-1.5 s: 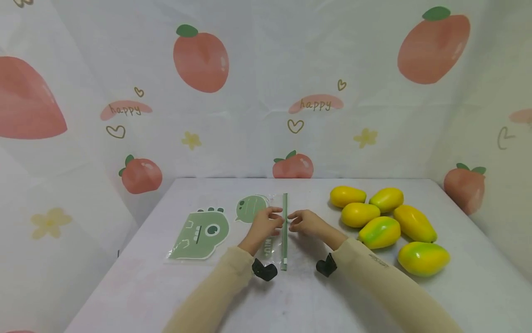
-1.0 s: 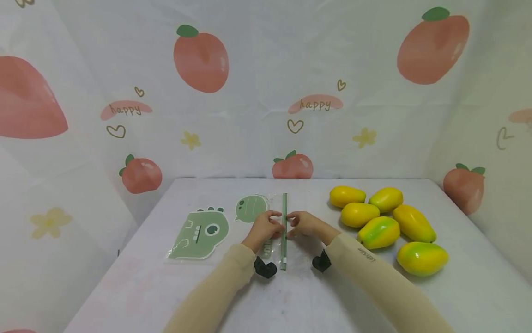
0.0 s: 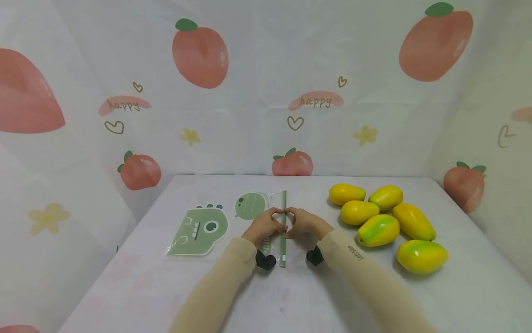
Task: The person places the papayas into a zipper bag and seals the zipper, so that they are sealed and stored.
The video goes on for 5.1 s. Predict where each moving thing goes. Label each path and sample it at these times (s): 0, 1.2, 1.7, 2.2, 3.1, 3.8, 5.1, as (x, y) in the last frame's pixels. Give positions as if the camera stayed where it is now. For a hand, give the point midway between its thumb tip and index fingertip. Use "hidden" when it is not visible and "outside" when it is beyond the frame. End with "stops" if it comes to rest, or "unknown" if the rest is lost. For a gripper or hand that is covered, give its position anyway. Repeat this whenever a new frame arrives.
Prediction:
clear zipper bag with green dinosaur print: (230, 228) (230, 228) (231, 228) (231, 227) (244, 219) (252, 218) (247, 219)
left hand: (283, 222) (279, 220) (281, 225) (277, 223) (265, 197) (263, 202) (277, 198)
right hand: (282, 225) (283, 224) (283, 225) (282, 224) (292, 204) (299, 205) (290, 201)

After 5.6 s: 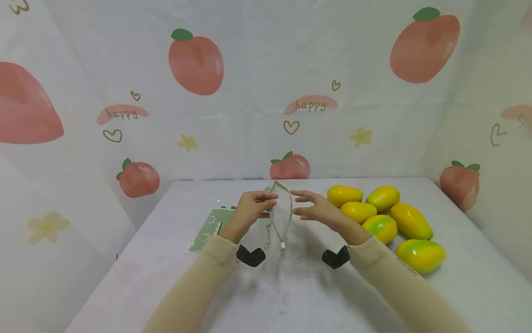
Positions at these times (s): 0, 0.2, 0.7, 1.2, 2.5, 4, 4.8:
right hand: (290, 202) (293, 200) (306, 190) (334, 181) (420, 221) (413, 256) (417, 255)

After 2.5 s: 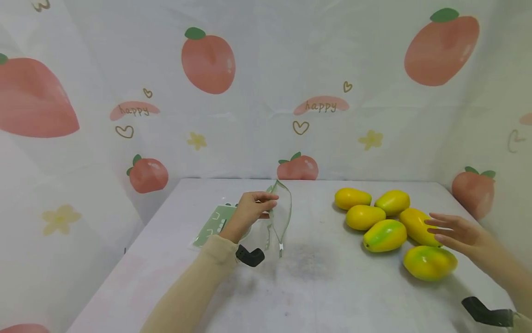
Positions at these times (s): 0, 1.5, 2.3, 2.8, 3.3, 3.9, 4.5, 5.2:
yellow-green papaya: (430, 263) (422, 262) (425, 262) (421, 250) (402, 233) (375, 221) (350, 221) (326, 223)
right hand: (432, 227) (423, 262) (427, 261) (423, 251) (404, 231) (379, 219) (353, 220) (326, 222)

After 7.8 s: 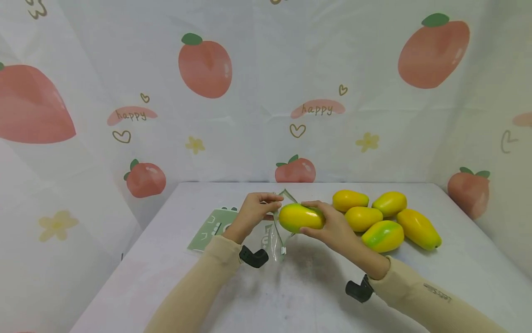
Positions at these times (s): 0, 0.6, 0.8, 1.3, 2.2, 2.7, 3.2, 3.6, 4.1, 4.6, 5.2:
yellow-green papaya: (301, 218) (295, 218) (293, 218) (289, 218) (278, 219) (264, 218) stops
right hand: (299, 217) (296, 216) (296, 214) (296, 211) (294, 213) (296, 212) (306, 208) (338, 193) (384, 189) (395, 209) (387, 226)

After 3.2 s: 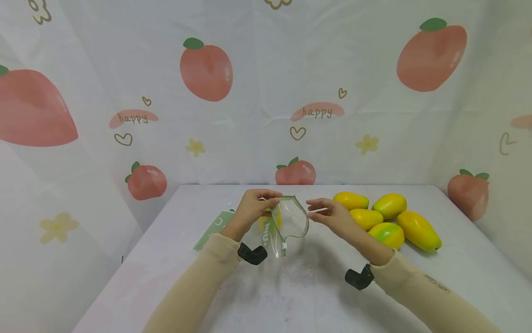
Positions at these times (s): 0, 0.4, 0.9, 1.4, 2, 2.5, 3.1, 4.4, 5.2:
yellow papaya with green stripe: (384, 238) (384, 238) (384, 238) (384, 238) (382, 239) (382, 240) (381, 242) (372, 227) (357, 211)
right hand: (306, 209) (338, 195) (383, 191) (395, 210) (387, 227) (385, 235) (386, 238) (381, 225) (364, 210)

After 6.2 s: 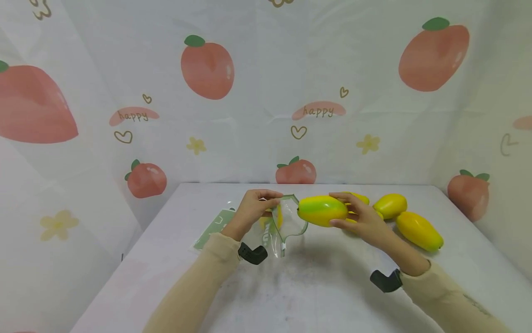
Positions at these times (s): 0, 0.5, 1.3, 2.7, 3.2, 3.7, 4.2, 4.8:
yellow papaya with green stripe: (323, 211) (305, 218) (295, 221) (289, 229) stops
right hand: (329, 210) (308, 216) (299, 217) (311, 211) (336, 201) (366, 196) (371, 200) (359, 214)

